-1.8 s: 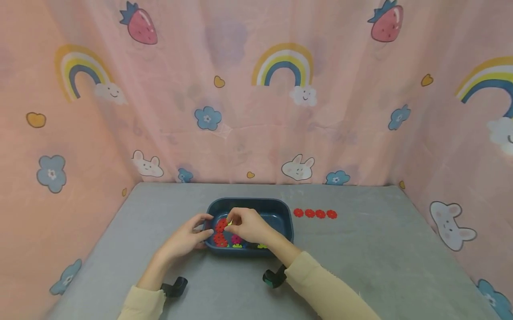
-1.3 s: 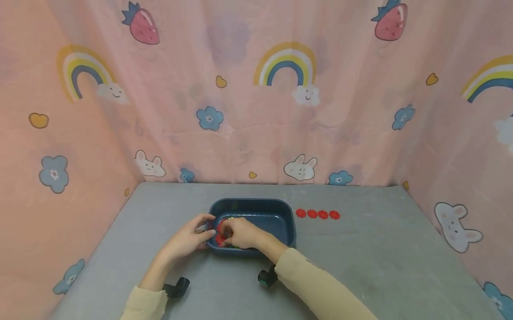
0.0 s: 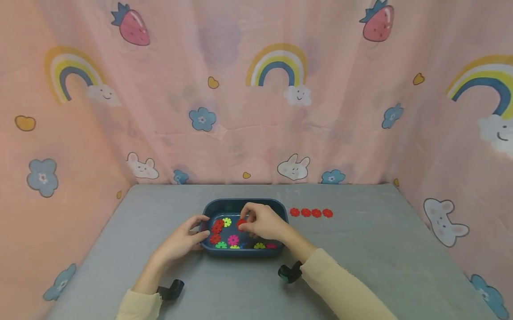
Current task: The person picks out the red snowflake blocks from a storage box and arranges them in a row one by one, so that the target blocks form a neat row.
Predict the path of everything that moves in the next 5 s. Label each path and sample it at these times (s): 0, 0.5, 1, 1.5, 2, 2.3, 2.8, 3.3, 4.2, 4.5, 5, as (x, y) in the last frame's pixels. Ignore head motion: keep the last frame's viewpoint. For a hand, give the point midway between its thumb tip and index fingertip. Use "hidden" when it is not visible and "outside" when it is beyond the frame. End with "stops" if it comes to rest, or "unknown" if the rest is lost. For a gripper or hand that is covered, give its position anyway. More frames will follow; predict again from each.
red snowflake block: (241, 224) (274, 216) (315, 206) (340, 206) (338, 212) stops
right hand: (248, 223) (281, 215) (321, 206) (345, 206) (344, 209) (346, 203) (328, 197) (299, 203) (239, 220) (228, 226) (220, 236)

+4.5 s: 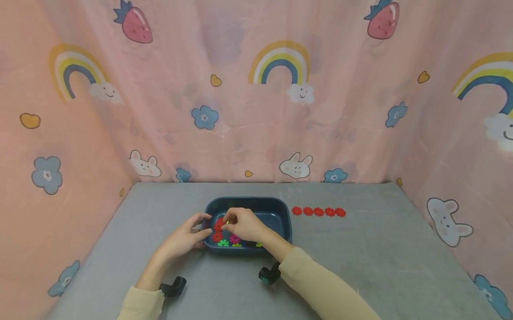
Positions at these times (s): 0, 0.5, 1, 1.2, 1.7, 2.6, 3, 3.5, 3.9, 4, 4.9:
red snowflake block: (217, 237) (217, 237) (218, 237) (220, 236) (222, 227) (257, 231) (282, 227) (313, 217) (336, 209) (338, 208) (352, 212)
right hand: (230, 225) (222, 234) (225, 235) (228, 234) (231, 227) (264, 230) (290, 225) (321, 216) (344, 207) (347, 206) (360, 209)

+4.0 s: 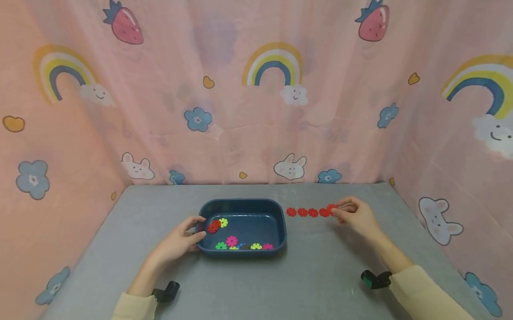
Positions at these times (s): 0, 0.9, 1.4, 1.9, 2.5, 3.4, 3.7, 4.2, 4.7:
red snowflake block: (332, 209) (345, 212) stops
right hand: (341, 207) (353, 210) (349, 201) (328, 200) (291, 209) (248, 216) (235, 217) (222, 222) (219, 227)

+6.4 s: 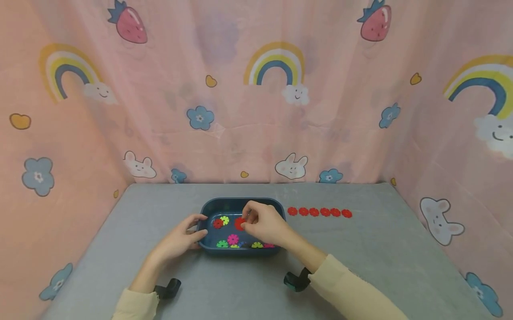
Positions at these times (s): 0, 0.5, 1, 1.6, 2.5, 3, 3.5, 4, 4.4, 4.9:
red snowflake block: (240, 224) (269, 226) (306, 221) (340, 202) (357, 211) stops
right hand: (251, 222) (278, 224) (315, 220) (349, 200) (365, 210) (362, 199) (341, 192) (304, 195) (276, 199) (248, 205)

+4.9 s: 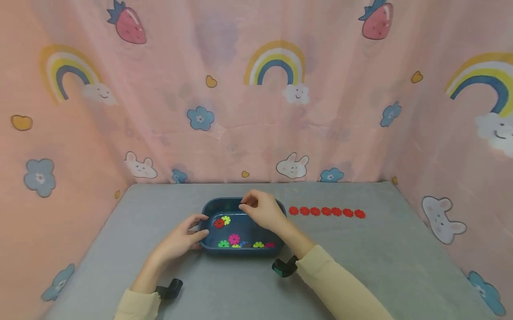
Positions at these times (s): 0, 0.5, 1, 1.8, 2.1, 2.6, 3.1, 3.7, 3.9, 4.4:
red snowflake block: (220, 223) (220, 223) (219, 223) (222, 223) (222, 220) (241, 221) (272, 226) (315, 224) (330, 221) (363, 215)
right hand: (249, 205) (231, 214) (227, 221) (231, 220) (232, 218) (252, 219) (280, 224) (323, 223) (337, 220) (369, 213)

